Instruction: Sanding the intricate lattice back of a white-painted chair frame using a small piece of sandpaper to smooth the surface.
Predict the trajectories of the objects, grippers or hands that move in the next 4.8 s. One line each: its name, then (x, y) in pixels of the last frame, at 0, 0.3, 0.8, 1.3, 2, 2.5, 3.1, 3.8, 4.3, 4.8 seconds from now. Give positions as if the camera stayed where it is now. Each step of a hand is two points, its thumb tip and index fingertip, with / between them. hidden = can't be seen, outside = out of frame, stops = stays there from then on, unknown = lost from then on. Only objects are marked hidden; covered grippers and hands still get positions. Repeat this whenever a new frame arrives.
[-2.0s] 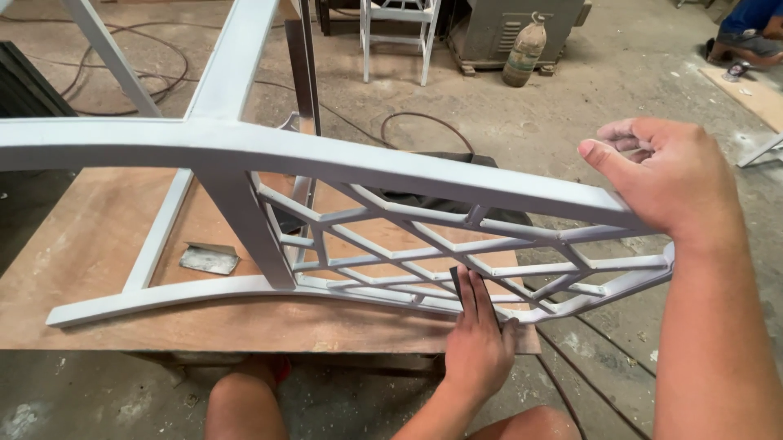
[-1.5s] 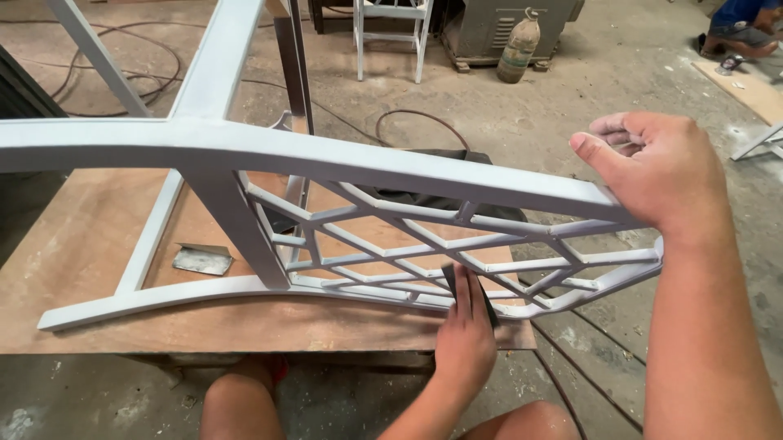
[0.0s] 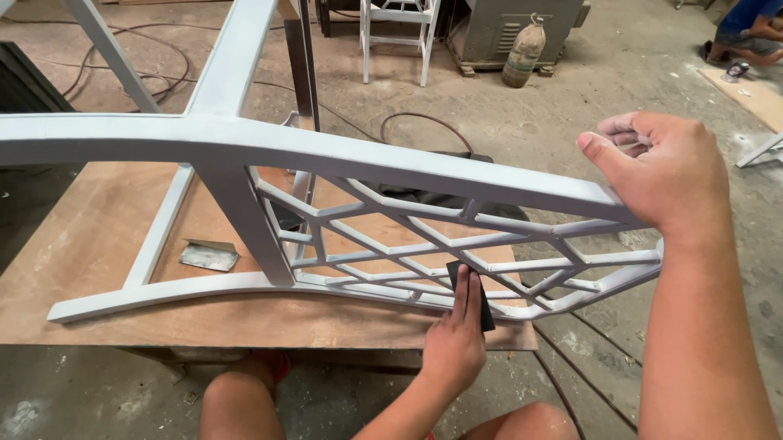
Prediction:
small dark folded sandpaper: (475, 295) (466, 291) (465, 283) (451, 283) (468, 281) (457, 283) (460, 279) (447, 282) (392, 418) (432, 299)
left hand: (466, 327)/(472, 273) (457, 307)/(472, 272) (448, 311)/(468, 265) (439, 316)/(452, 258) (455, 299)/(467, 266) (457, 314)/(452, 258) (483, 318)/(457, 275) (458, 301)/(441, 265) (390, 419)/(409, 411) (180, 31)/(135, 10)
right hand: (586, 138)/(599, 137) (585, 138)/(599, 137) (587, 136)/(600, 136) (590, 134)/(603, 135) (589, 134)/(604, 133) (591, 134)/(605, 132) (591, 134)/(607, 134) (600, 130)/(611, 128) (397, 434)/(400, 393) (410, 307)/(427, 273)

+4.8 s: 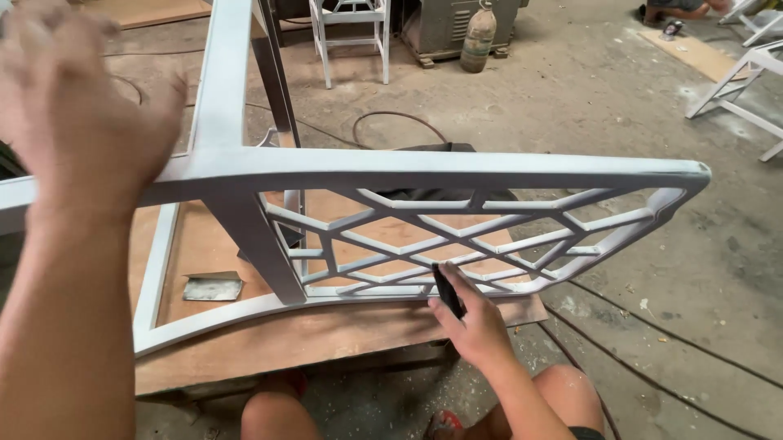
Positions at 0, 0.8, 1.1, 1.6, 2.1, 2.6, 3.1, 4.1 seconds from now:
small dark folded sandpaper: (448, 291) (410, 275) (416, 275) (422, 308) (401, 275) (426, 279) (430, 275) (405, 283)
left hand: (175, 70)/(125, 55) (194, 99)/(158, 100) (192, 97)/(158, 102) (190, 99)/(159, 106) (190, 98)/(159, 104) (188, 97)/(160, 102) (190, 97)/(152, 100) (191, 98)/(159, 103)
right hand: (429, 303)/(438, 267) (389, 289)/(408, 258) (397, 288)/(412, 260) (405, 317)/(416, 280) (377, 287)/(407, 255) (413, 290)/(423, 256) (422, 281)/(419, 251) (392, 284)/(424, 252)

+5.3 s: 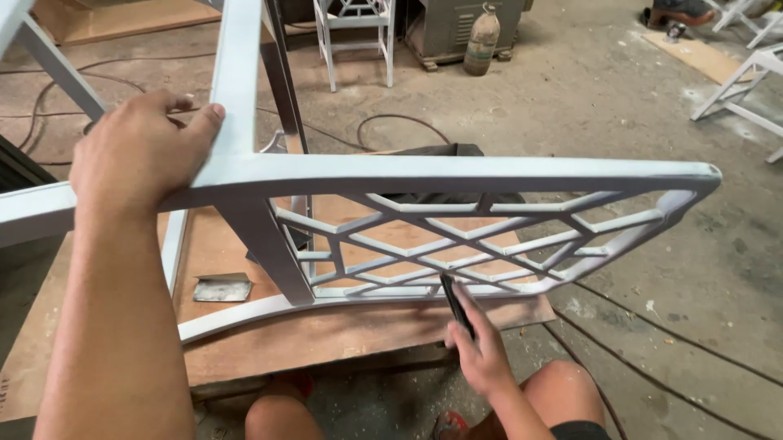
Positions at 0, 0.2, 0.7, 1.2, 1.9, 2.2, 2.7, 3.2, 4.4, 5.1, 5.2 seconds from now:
small dark folded sandpaper: (456, 306) (434, 277) (438, 305) (431, 284) (431, 274) (424, 272) (384, 263) (358, 267) (371, 257) (363, 276) (382, 275)
left hand: (215, 108)/(191, 114) (213, 108)/(192, 115) (208, 108)/(144, 58) (204, 106)/(134, 40) (213, 108)/(168, 73) (217, 105)/(165, 82) (223, 105)/(179, 99) (224, 104)/(181, 102) (214, 99)/(195, 111) (217, 104)/(207, 124) (218, 104)/(209, 122)
right hand: (448, 324)/(450, 285) (425, 293)/(437, 254) (427, 323)/(443, 286) (421, 304)/(438, 269) (421, 288)/(427, 257) (418, 286)/(424, 254) (363, 279)/(381, 233) (363, 289)/(362, 231) (378, 271)/(373, 224) (386, 302)/(365, 240) (396, 311)/(375, 248)

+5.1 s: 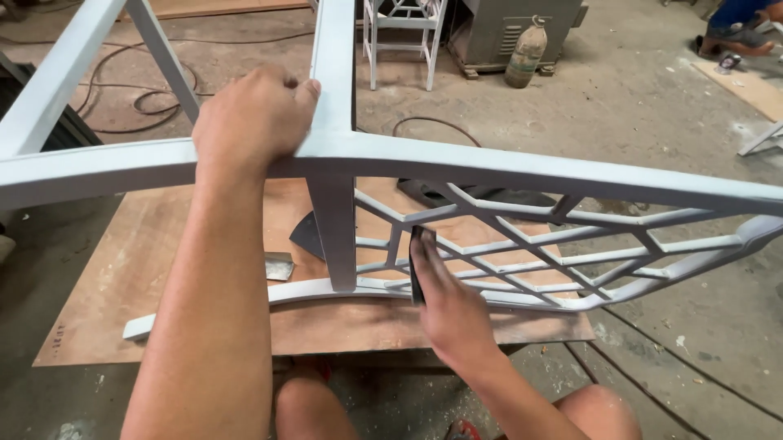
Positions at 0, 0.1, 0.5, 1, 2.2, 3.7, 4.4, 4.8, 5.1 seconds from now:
small dark folded sandpaper: (416, 265) (436, 267) (415, 245) (444, 253) (448, 294) (445, 255) (449, 263) (435, 253) (445, 247)
left hand: (312, 79)/(293, 98) (312, 79)/(294, 97) (310, 79)/(296, 93) (308, 81)/(288, 90) (313, 81)/(286, 85) (315, 79)/(282, 78) (316, 81)/(281, 82) stops
right hand: (435, 294)/(424, 230) (446, 304)/(433, 239) (415, 274)/(420, 219) (431, 269)/(444, 230) (446, 309)/(462, 265) (417, 277)/(454, 227) (426, 283)/(446, 234) (417, 274)/(437, 223) (425, 279)/(446, 222)

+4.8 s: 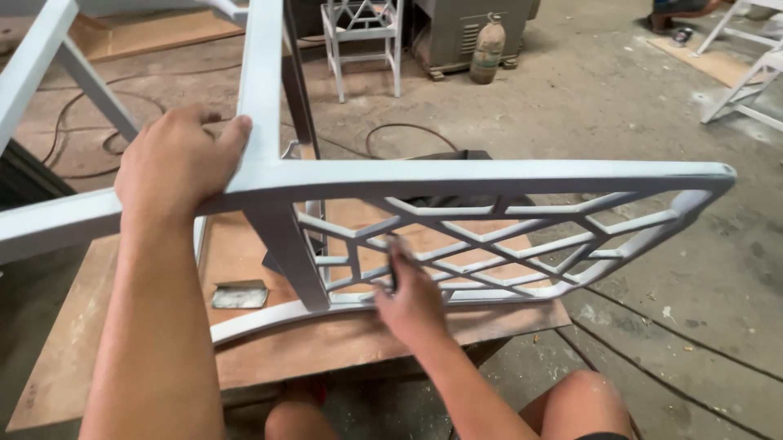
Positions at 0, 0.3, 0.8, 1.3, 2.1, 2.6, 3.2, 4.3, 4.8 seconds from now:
small dark folded sandpaper: (393, 268) (402, 260) (478, 353) (523, 381) (445, 271) (448, 296) (447, 261) (448, 267) (448, 281)
left hand: (245, 119)/(218, 121) (245, 121)/(219, 123) (373, 267)/(377, 254) (505, 398)/(500, 353) (462, 284)/(437, 248) (461, 311)/(436, 274) (461, 271)/(435, 246) (463, 285)/(434, 247) (461, 295)/(439, 255)
right hand: (377, 290)/(391, 237) (387, 293)/(401, 236) (471, 358)/(465, 340) (516, 391)/(509, 377) (572, 134)/(578, 123) (579, 131)/(586, 116) (580, 131)/(590, 117) stops

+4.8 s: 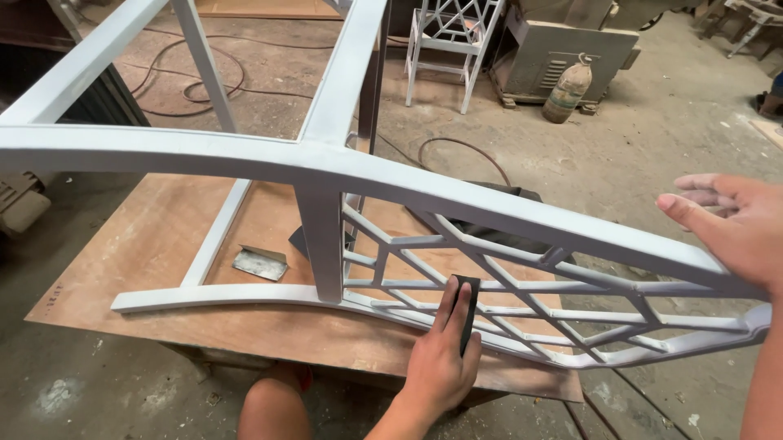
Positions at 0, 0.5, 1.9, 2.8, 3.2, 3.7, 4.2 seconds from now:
small dark folded sandpaper: (467, 310) (493, 296) (490, 290) (476, 286) (494, 300) (492, 310) (392, 305)
left hand: (477, 330)/(466, 281) (507, 318)/(497, 287) (505, 307)/(497, 289) (511, 317)/(471, 266) (488, 323)/(490, 282) (490, 314)/(488, 278) (388, 323)/(394, 287)

